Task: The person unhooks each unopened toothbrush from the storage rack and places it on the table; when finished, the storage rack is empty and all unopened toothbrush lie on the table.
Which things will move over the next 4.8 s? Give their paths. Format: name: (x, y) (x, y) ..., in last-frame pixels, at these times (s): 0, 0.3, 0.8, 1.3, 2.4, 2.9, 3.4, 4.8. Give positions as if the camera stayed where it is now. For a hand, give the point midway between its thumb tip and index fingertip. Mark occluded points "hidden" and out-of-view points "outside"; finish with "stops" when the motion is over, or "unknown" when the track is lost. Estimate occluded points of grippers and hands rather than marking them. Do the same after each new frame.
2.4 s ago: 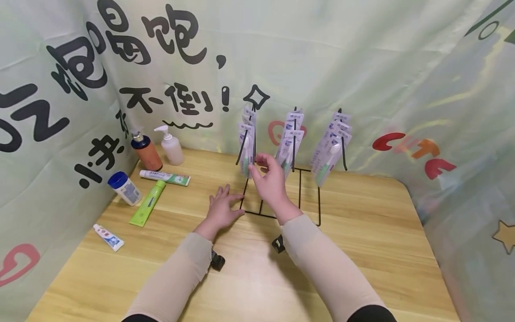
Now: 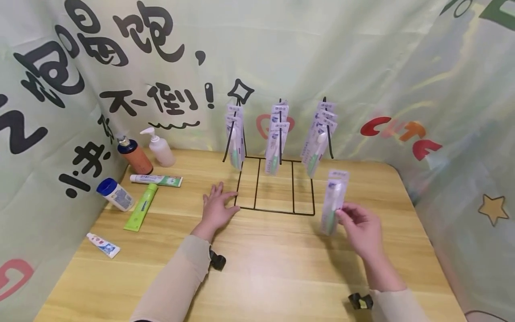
packaged green toothbrush: (334, 202) (345, 185) (327, 186) stops
packaged green toothbrush: (235, 143) (235, 143) (235, 143) (235, 143) (235, 143) (232, 142) (234, 151) (358, 189)
right hand: (342, 208) (356, 183) (336, 182) (338, 182) (242, 150) (239, 148) (242, 156) (367, 186)

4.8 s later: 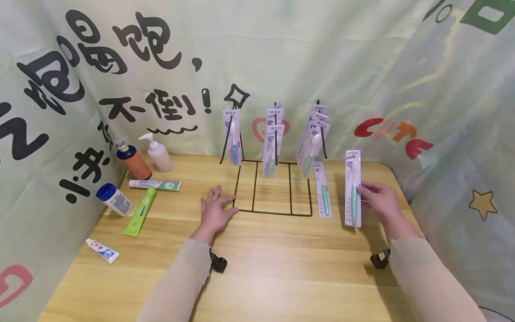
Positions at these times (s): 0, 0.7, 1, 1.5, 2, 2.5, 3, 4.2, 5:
packaged green toothbrush: (353, 189) (341, 189) stops
packaged blue toothbrush: (233, 137) (233, 137) (233, 137) (233, 137) (233, 137) (233, 136) (232, 140) (296, 208) (365, 189)
right hand: (362, 186) (351, 184) (350, 183) (286, 187) (241, 144) (240, 139) (239, 143) (307, 208) (377, 182)

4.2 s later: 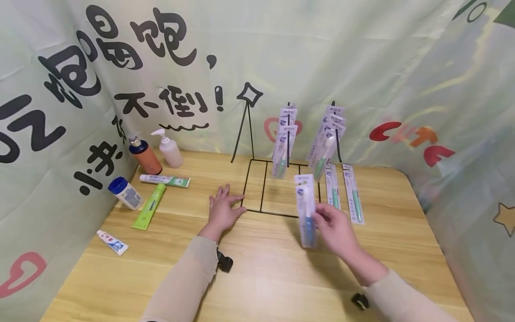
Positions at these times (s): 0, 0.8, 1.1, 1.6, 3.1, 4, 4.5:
packaged blue toothbrush: (306, 211) (378, 195) (375, 197) (372, 196) stops
packaged green toothbrush: (283, 152) (283, 152) (283, 152) (283, 152) (286, 160) (382, 211) (402, 199)
right hand: (317, 212) (391, 187) (386, 191) (385, 187) (295, 161) (394, 206) (417, 193)

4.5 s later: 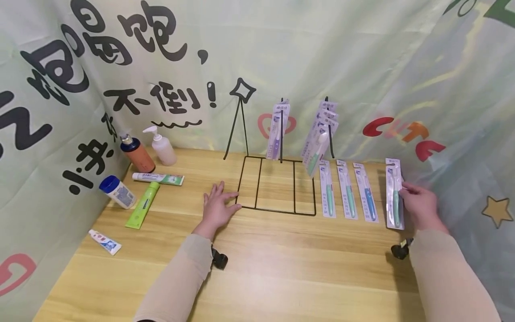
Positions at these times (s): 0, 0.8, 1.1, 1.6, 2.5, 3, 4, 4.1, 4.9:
packaged purple toothbrush: (278, 131) (278, 131) (278, 131) (278, 131) (276, 133) (278, 143) (330, 249) (327, 261) (318, 274)
right hand: (409, 188) (392, 179) (336, 180) (285, 140) (285, 133) (288, 141) (342, 236) (338, 246) (328, 261)

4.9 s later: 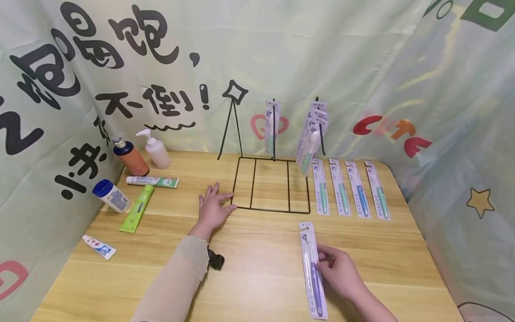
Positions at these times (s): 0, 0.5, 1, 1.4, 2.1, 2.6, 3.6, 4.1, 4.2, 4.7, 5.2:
packaged green toothbrush: (272, 128) (272, 128) (272, 128) (267, 128) (267, 131) (275, 145) (342, 271) stops
right hand: (322, 257) (316, 247) (294, 165) (280, 131) (279, 130) (287, 143) (351, 256) (349, 257) (351, 254) (352, 185) (322, 147)

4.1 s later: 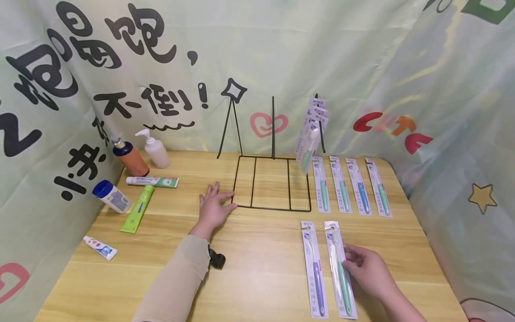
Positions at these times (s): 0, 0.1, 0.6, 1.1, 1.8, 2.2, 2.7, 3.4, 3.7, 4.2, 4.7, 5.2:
packaged green toothbrush: (311, 146) (311, 146) (311, 146) (311, 145) (313, 150) (331, 169) (374, 244) (369, 269) (365, 283) stops
packaged purple toothbrush: (317, 112) (317, 112) (317, 112) (317, 112) (317, 112) (317, 112) (317, 112) (317, 112) (317, 112) (317, 112) (311, 137) (310, 138)
right hand: (351, 256) (352, 252) (353, 183) (322, 145) (323, 149) (346, 168) (390, 233) (376, 257) (372, 247) (340, 175) (320, 137) (319, 137)

